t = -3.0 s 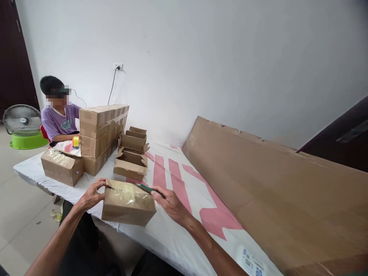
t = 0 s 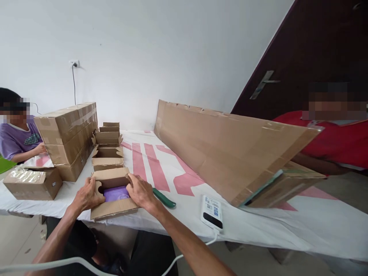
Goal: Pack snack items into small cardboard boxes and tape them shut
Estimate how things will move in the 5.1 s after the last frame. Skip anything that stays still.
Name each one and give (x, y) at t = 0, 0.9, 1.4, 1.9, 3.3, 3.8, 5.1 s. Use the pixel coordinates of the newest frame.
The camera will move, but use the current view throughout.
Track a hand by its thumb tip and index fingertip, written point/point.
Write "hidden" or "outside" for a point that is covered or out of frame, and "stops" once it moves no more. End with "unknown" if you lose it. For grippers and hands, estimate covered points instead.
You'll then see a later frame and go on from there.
small cardboard box: (114, 196) (121, 200) (130, 202) (130, 201) (137, 194) stops
purple snack packet: (116, 194) (122, 196) (128, 198) (127, 195) (119, 170) (116, 162) (118, 159)
left hand: (103, 197)/(100, 181) (104, 214)/(100, 186) (116, 220)/(108, 190) (115, 219)/(105, 190) (111, 176)/(106, 171) (109, 165)/(108, 159) (114, 166)/(112, 158)
right hand: (132, 184)/(128, 178) (132, 197)/(133, 196) (135, 196)/(138, 192) (131, 192)/(135, 184) (124, 173)/(120, 158) (124, 162)/(122, 152) (126, 162)/(123, 152)

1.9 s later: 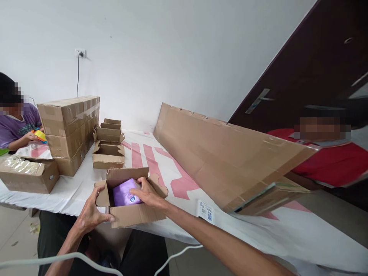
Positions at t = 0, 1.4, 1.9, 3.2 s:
small cardboard box: (131, 199) (143, 193) stops
purple snack packet: (127, 193) (126, 167) (122, 159) (123, 156)
left hand: (115, 217)/(105, 187) (117, 173)/(110, 167) (115, 162)/(112, 156) (118, 163)/(115, 155)
right hand: (131, 190)/(136, 183) (132, 171)/(127, 155) (130, 160)/(128, 150) (131, 160)/(128, 150)

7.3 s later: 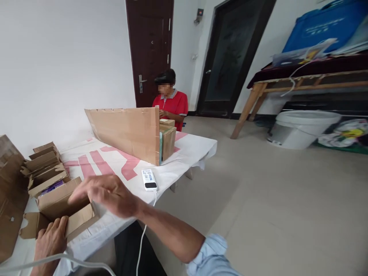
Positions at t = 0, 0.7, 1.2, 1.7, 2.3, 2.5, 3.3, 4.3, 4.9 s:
small cardboard box: (63, 211) (51, 202) (53, 197) (50, 195) (47, 206) (47, 202) stops
green utility knife: hidden (116, 196) (117, 198) (116, 199) (118, 203) (118, 202) (118, 203) (89, 209) (67, 236)
small cardboard box: outside outside outside outside outside outside (38, 275) (75, 242) (77, 242)
left hand: (59, 232)/(67, 223) (48, 215)/(53, 209) (49, 210)/(52, 204) (50, 207)/(51, 195) (41, 232)/(40, 219) outside outside (49, 254)/(41, 241) (33, 253)/(43, 240)
right hand: (88, 190)/(81, 193) (120, 200)/(119, 198) (120, 200)/(120, 199) (120, 201)/(120, 200) (122, 203)/(124, 203) (122, 203)/(123, 203) (122, 203)/(123, 203) (95, 209)/(96, 208) (87, 231)/(82, 226)

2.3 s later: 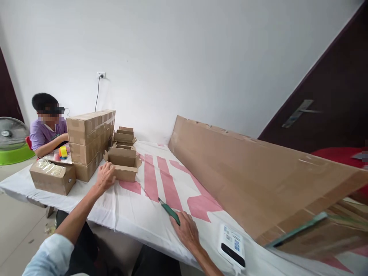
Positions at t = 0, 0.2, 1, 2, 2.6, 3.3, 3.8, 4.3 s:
green utility knife: (171, 212) (171, 211) (172, 212) (162, 196) (150, 204) (169, 200) (177, 214) (177, 214)
small cardboard box: (53, 177) (49, 175) (99, 197) (125, 202) stops
piece of clear tape: hidden hidden hidden (118, 187) (118, 187) (118, 189) (119, 194) (116, 229)
left hand: (111, 176)/(114, 168) (81, 174)/(76, 163) (92, 185)/(92, 181) (116, 195)/(112, 182) (110, 185)/(113, 182) (115, 192)/(114, 194) (118, 198)/(117, 201) (114, 225)/(117, 229)
right hand: (172, 216)/(173, 217) (173, 216)/(174, 217) (173, 216)/(173, 216) (158, 198)/(156, 197) (150, 208)/(146, 201) (165, 201)/(161, 198) (146, 203)/(144, 196) (141, 222)/(135, 221)

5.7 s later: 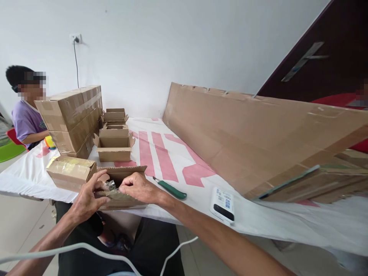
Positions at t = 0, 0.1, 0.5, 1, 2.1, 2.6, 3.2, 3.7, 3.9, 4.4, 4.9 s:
piece of clear tape: (110, 186) (110, 186) (111, 186) (112, 184) (114, 185) (109, 185) (116, 185) (121, 181) (111, 204) (108, 211) (105, 212)
left hand: (108, 197)/(108, 172) (105, 197)/(106, 172) (108, 194)/(107, 174) (111, 195)/(111, 181) (116, 186)/(114, 193) (109, 182)/(107, 191) (110, 196)/(108, 190) (102, 195)/(103, 190) (110, 214)/(107, 199) (108, 211)/(106, 213) (102, 203)/(102, 211)
right hand: (121, 190)/(123, 194) (120, 190)/(116, 188) (119, 190)/(117, 191) (119, 188)/(120, 196) (120, 193)/(123, 195) (118, 192)/(122, 195) (114, 181)/(117, 190) (121, 179)/(128, 188) (115, 201)/(121, 208) (115, 213)/(119, 221) (109, 208)/(114, 220)

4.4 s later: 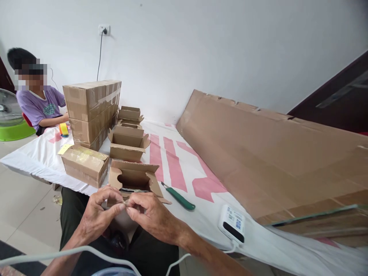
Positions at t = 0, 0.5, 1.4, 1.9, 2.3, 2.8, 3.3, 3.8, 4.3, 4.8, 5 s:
piece of clear tape: (125, 205) (123, 205) (135, 196) (134, 199) (125, 192) (82, 114) (83, 114) (84, 114) (82, 112) stops
left hand: (125, 205)/(121, 206) (121, 196)/(118, 204) (123, 200)/(122, 193) (130, 199)/(129, 196) (120, 189)/(118, 193) (84, 115)/(75, 90) (83, 114)/(79, 90) (85, 112)/(78, 91) (82, 110)/(77, 90) (79, 112)/(77, 88) (78, 115)/(77, 88)
right hand: (130, 208)/(134, 217) (126, 202)/(131, 215) (137, 192)/(138, 198) (137, 192)/(138, 198) (129, 185)/(130, 193) (86, 112)/(85, 115) (86, 111)/(86, 114) (86, 111)/(90, 114) (86, 111)/(88, 114) stops

